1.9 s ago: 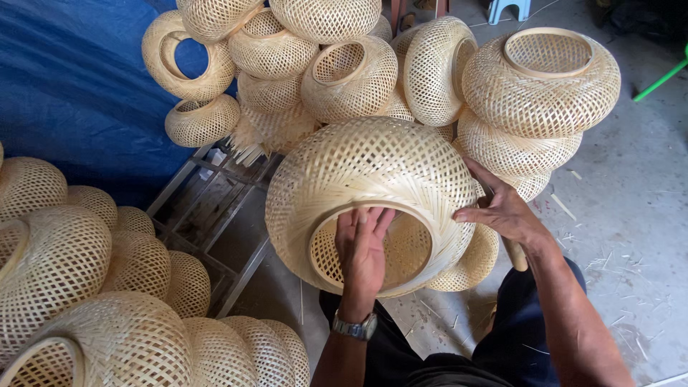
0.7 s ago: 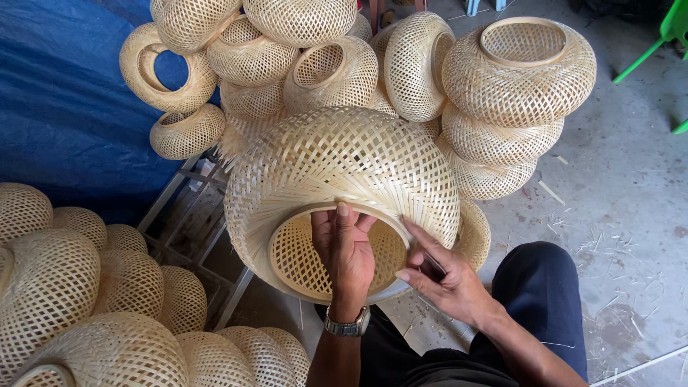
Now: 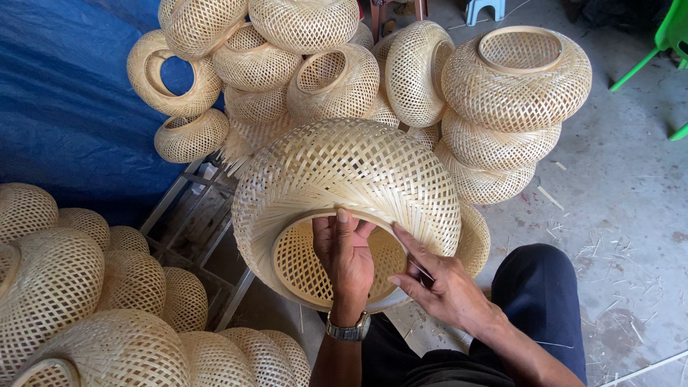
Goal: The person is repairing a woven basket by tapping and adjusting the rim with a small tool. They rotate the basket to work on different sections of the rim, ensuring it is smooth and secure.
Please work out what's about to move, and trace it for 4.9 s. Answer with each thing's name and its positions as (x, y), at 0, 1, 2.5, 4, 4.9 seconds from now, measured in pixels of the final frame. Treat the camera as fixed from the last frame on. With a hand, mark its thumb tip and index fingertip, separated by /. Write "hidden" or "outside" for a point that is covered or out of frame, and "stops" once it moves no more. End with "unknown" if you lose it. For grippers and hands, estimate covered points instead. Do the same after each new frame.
large woven bamboo basket: (346, 213) (340, 220) (324, 224) (415, 195) (364, 227)
wooden-handled knife: (424, 273) (433, 293) (426, 284) (464, 324) (484, 237)
left hand: (340, 215)/(338, 202) (348, 229)/(341, 211) (334, 233)/(330, 216) (421, 280)/(426, 268) (269, 282)/(281, 262)
right hand: (395, 284)/(398, 224) (390, 277)/(397, 208) (392, 280)/(384, 216) (468, 247)/(441, 249) (455, 235)/(464, 193)

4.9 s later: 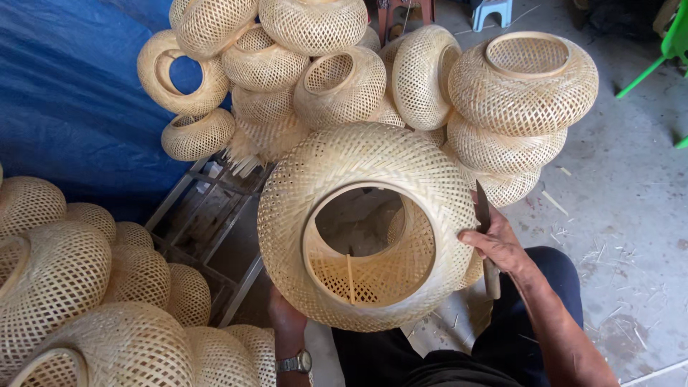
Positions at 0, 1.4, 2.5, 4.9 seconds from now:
large woven bamboo basket: (368, 226) (400, 182) (378, 159) outside
wooden-handled knife: (487, 239) (503, 232) (493, 254) hidden
left hand: (273, 278)/(285, 259) (305, 211)/(305, 186) (384, 180)/(377, 142) (41, 230)/outside
right hand: (459, 236)/(468, 194) (506, 199)/(492, 207) (480, 246)/(472, 252) unknown

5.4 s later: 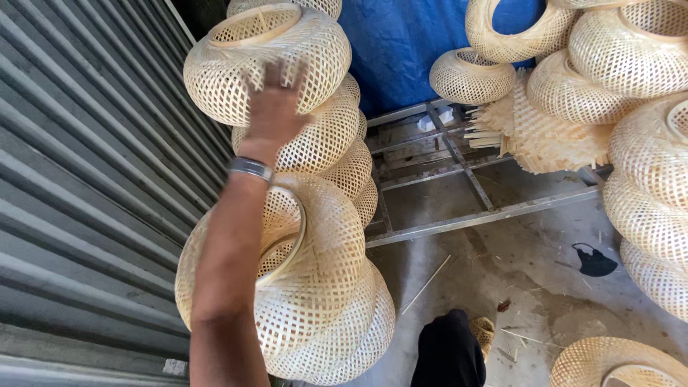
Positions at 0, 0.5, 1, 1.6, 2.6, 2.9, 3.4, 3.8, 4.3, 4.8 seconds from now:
woven bamboo basket: (620, 368) (620, 368) (620, 368) (620, 368) outside outside outside outside outside outside
left hand: (318, 122)/(309, 62) (607, 376)/(650, 319) outside (548, 373)/(540, 326) outside outside (607, 345)/(613, 358) (627, 333)/(641, 340) (615, 331)/(649, 343) outside

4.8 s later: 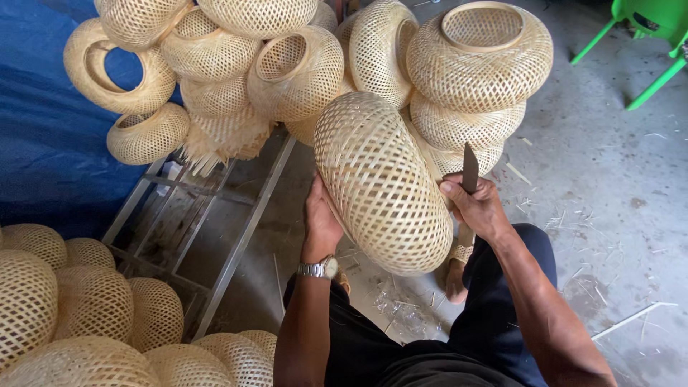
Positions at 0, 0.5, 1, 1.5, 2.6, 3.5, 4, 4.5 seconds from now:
woven bamboo basket: (383, 183) (397, 168) (379, 175) (364, 192) (343, 196) (301, 214) (246, 272) (249, 292)
wooden-handled knife: (468, 196) (476, 198) (466, 208) (443, 207) (453, 235) (450, 234) (432, 264) (438, 275)
left hand: (313, 174)/(337, 162) (316, 168)/(335, 152) (299, 178)/(316, 159) (294, 181)/(315, 166) (287, 187)/(304, 178) (344, 219)/(328, 199) (381, 247)/(356, 229) (387, 266)/(358, 237)
right hand: (445, 185)/(439, 187) (450, 188)/(445, 186) (431, 216)/(425, 200) (426, 217)/(414, 179) (417, 235)/(391, 197) (416, 210)/(412, 187) (398, 248)/(401, 184) (409, 256)/(407, 203)

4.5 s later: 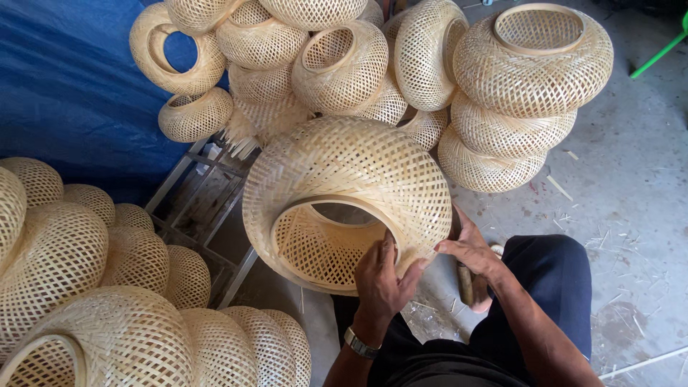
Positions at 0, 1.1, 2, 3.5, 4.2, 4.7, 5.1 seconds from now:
woven bamboo basket: (346, 204) (349, 177) (342, 193) (337, 195) stops
wooden-handled knife: (462, 271) (474, 304) (445, 208) (433, 208) (441, 211) (427, 206) (428, 208)
left hand: (413, 255)/(387, 224) (372, 190)/(372, 176) (379, 210)/(375, 185) (360, 207)/(362, 186) (361, 208)/(364, 188) (372, 212)/(361, 190) (374, 217)/(364, 198)
right hand: (436, 248)/(437, 198) (454, 263)/(451, 273) (409, 219)/(403, 196) (397, 218)/(392, 201) (401, 224)/(403, 203) (397, 211)/(395, 200) (395, 213)/(394, 200)

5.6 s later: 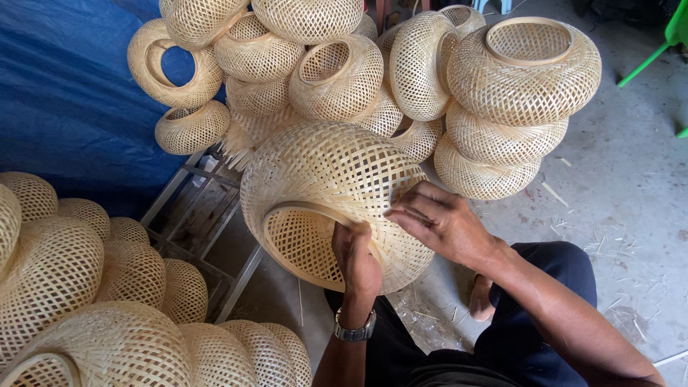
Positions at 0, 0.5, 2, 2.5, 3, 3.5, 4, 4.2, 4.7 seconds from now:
woven bamboo basket: (337, 207) (335, 208) (336, 211) (332, 211) (333, 211) (322, 201) (319, 207) (323, 208) (332, 210)
wooden-handled knife: (428, 219) (431, 224) (419, 242) (427, 239) (430, 237) (469, 220) (438, 218) (463, 220) (431, 207)
left hand: (366, 229)/(361, 205) (362, 230)/(360, 206) (349, 220)/(353, 201) (354, 216)/(357, 208) (347, 217)/(351, 210) (333, 210)/(339, 206) (337, 218)/(344, 211) (336, 222)/(340, 208) (335, 245)/(343, 211)
right hand: (395, 225)/(392, 212) (392, 232)/(390, 213) (386, 244)/(378, 225) (391, 233)/(384, 221) (398, 238)/(394, 222) (422, 215)/(412, 186) (405, 220)/(404, 178) (414, 211)/(409, 198) (397, 240)/(401, 164)

